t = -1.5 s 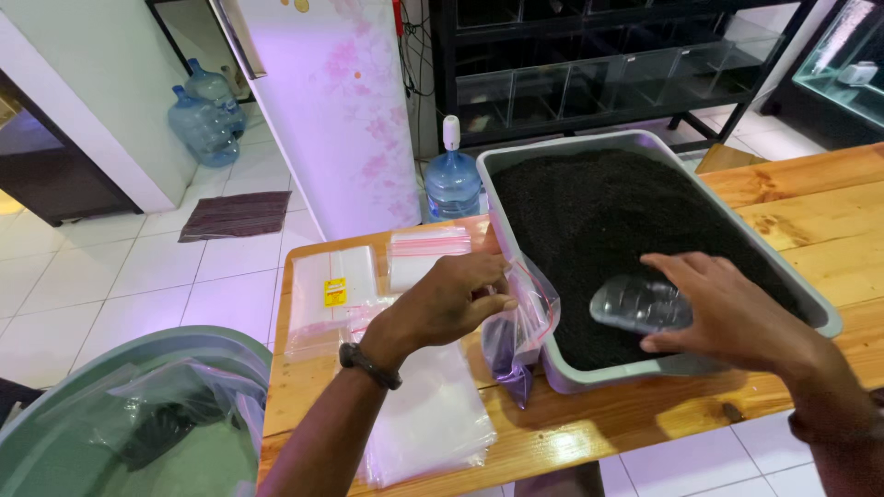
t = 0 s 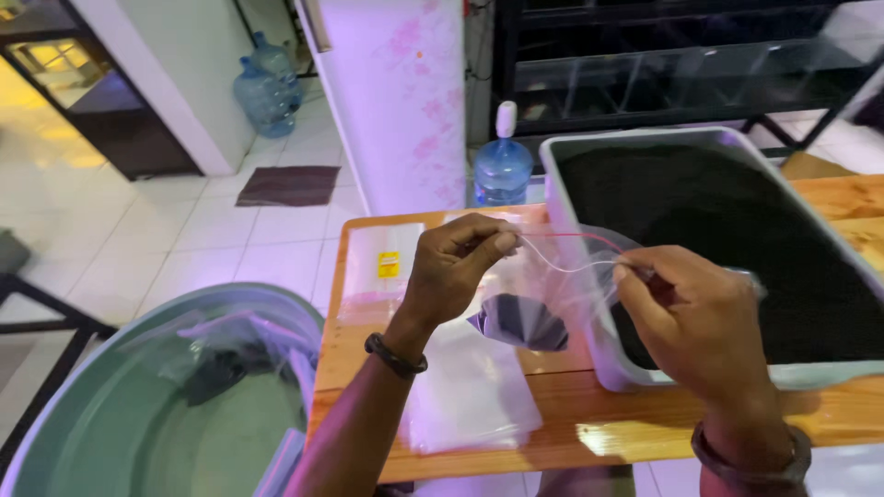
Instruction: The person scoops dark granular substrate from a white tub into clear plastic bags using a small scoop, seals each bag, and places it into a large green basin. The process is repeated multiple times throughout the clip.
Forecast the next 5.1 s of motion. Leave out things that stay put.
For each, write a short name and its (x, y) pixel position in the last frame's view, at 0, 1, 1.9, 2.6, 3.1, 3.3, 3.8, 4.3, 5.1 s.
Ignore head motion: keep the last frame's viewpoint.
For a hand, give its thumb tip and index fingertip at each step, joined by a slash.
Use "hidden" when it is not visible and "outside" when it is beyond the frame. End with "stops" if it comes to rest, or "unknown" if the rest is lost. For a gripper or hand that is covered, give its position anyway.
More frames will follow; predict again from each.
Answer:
clear zip bag: (532, 293) (463, 329) (451, 341) (445, 339) (446, 340) (443, 338) (446, 340) (446, 338) (215, 428)
left hand: (512, 240)/(516, 242) (446, 392)/(442, 345) (418, 300)/(437, 294) (447, 299)/(438, 286) (441, 303)/(433, 290) (403, 298)/(398, 286) (455, 301)/(448, 288) (441, 302)/(437, 288) (178, 416)/(184, 402)
right hand: (622, 273)/(620, 268) (474, 390)/(467, 324) (484, 302)/(478, 292) (468, 294)/(458, 281) (469, 296)/(460, 288) (475, 295)/(464, 289) (478, 293)/(469, 285) (500, 305)/(503, 270) (284, 338)/(276, 334)

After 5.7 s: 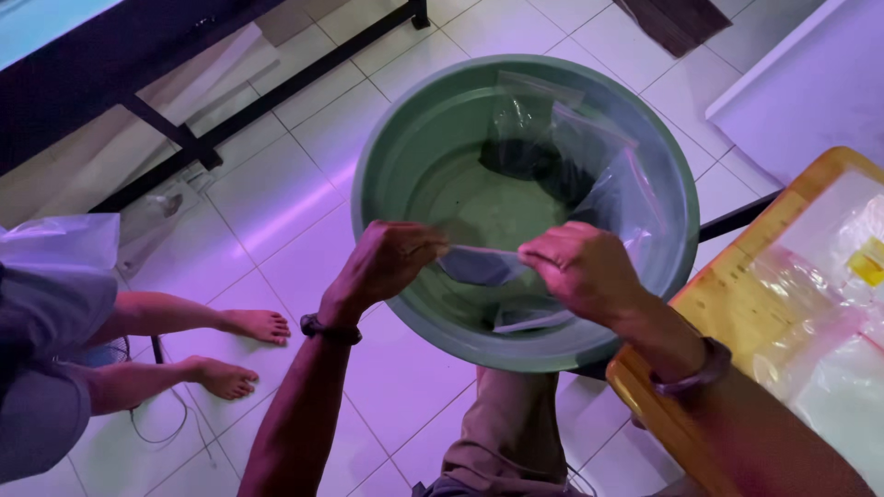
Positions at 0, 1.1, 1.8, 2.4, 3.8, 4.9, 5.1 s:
clear zip bag: (482, 265) (477, 306) (488, 312) (488, 312) hidden hidden hidden
clear zip bag: hidden hidden (858, 444) (858, 444) outside outside outside
left hand: (442, 250)/(449, 248) (447, 310)/(446, 309) (685, 389)/(691, 372) (777, 486)/(800, 456) outside outside outside
right hand: (523, 259)/(524, 258) (510, 325)/(523, 324) (816, 417)/(823, 411) outside outside outside outside

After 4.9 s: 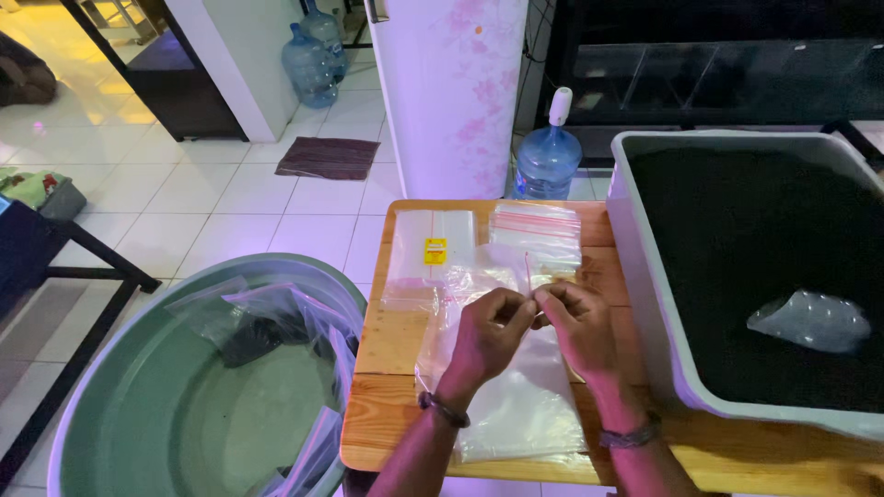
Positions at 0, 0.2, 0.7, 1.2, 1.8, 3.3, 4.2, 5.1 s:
clear plastic scoop: (811, 320) (811, 320) (811, 320) (811, 320) (811, 320) (766, 337) (748, 321) (795, 264)
clear zip bag: (508, 293) (511, 295) (501, 298) (497, 301) (571, 327) (700, 330) (695, 325) (701, 329)
left hand: (537, 305)/(535, 310) (539, 317)/(538, 313) (541, 327)/(532, 319) (536, 315)/(529, 321) (555, 305)/(562, 298) (705, 299)/(686, 294) (685, 297)/(695, 287) (725, 288)/(703, 278)
right hand: (537, 292)/(528, 300) (538, 292)/(530, 299) (540, 301)/(527, 298) (538, 319)/(538, 314) (615, 307)/(590, 293) (791, 379)/(768, 304) (768, 351)/(738, 303) (859, 302)/(809, 230)

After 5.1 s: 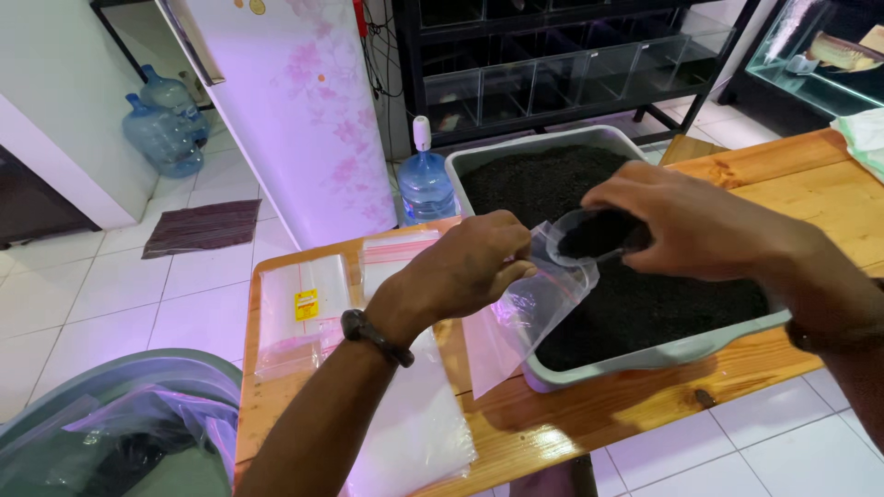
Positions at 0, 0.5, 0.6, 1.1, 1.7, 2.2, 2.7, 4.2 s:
clear plastic scoop: (597, 235) (571, 245) (577, 242) (624, 279) (615, 269) (607, 240) (570, 245) (624, 241)
right hand: (630, 256)/(584, 208) (611, 235)/(564, 223) (627, 254)/(566, 210) (662, 293)/(627, 263) (621, 304)/(594, 260) (637, 268)/(592, 216) (624, 246)/(562, 219) (638, 288)/(617, 233)

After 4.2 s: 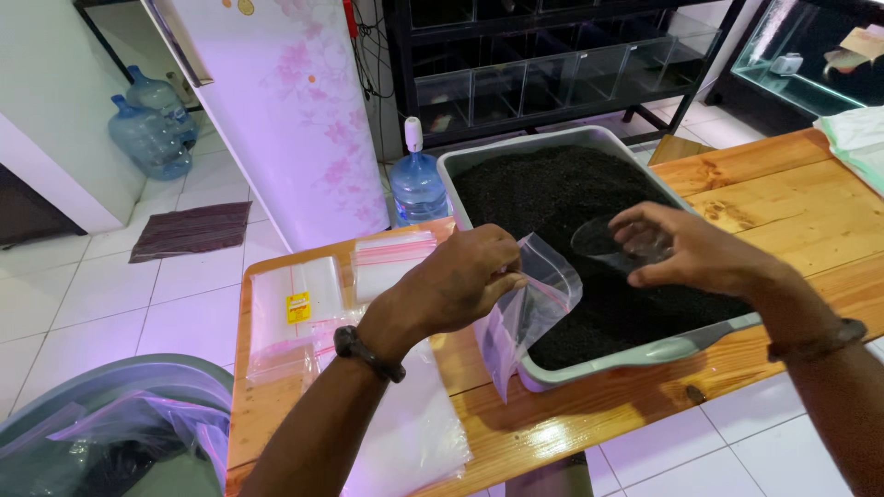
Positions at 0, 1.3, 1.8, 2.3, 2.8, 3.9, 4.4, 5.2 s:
clear plastic scoop: (619, 239) (608, 276) (584, 278) (604, 228) (552, 244) (589, 272) (598, 232) (626, 250)
right hand: (633, 285)/(612, 230) (635, 293)/(606, 260) (582, 313)/(561, 276) (623, 271)/(601, 205) (607, 237)/(544, 215) (587, 300)/(566, 266) (624, 267)/(591, 206) (661, 267)/(623, 227)

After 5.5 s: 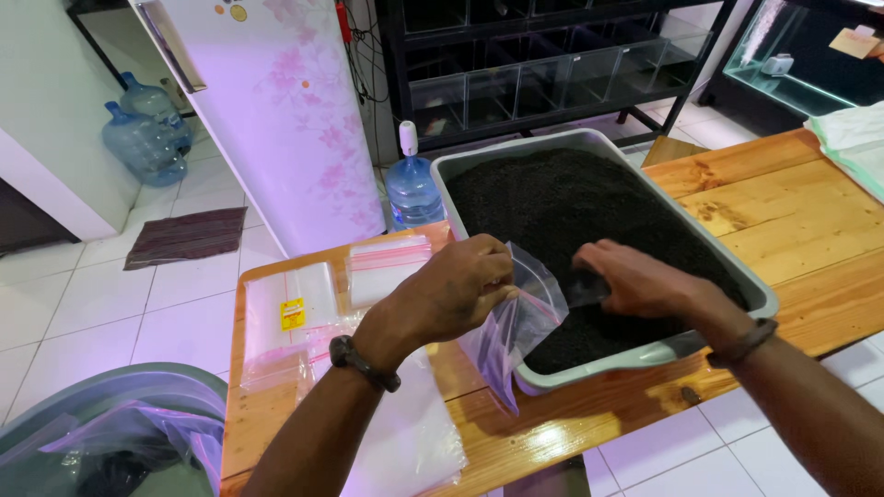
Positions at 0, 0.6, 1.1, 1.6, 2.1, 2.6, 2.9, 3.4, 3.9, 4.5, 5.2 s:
clear plastic scoop: (588, 286) (592, 254) (551, 261) (596, 245) (590, 295) (595, 274) (594, 240) (549, 257) (596, 273) (578, 271) (548, 263)
left hand: (508, 291)/(516, 284) (503, 292)/(509, 287) (508, 296)/(503, 288) (508, 298)/(493, 295) (505, 298)/(509, 292) (510, 301)/(495, 298) (513, 297)/(494, 296) (510, 301)/(502, 294) stops
right hand: (603, 306)/(580, 275) (601, 290)/(583, 241) (599, 264)/(533, 229) (628, 258)/(591, 219) (607, 313)/(579, 285) (610, 309)/(581, 265) (615, 278)/(584, 217) (599, 264)/(538, 224) (618, 286)/(590, 258) (591, 296)/(571, 263) (600, 266)/(534, 237)

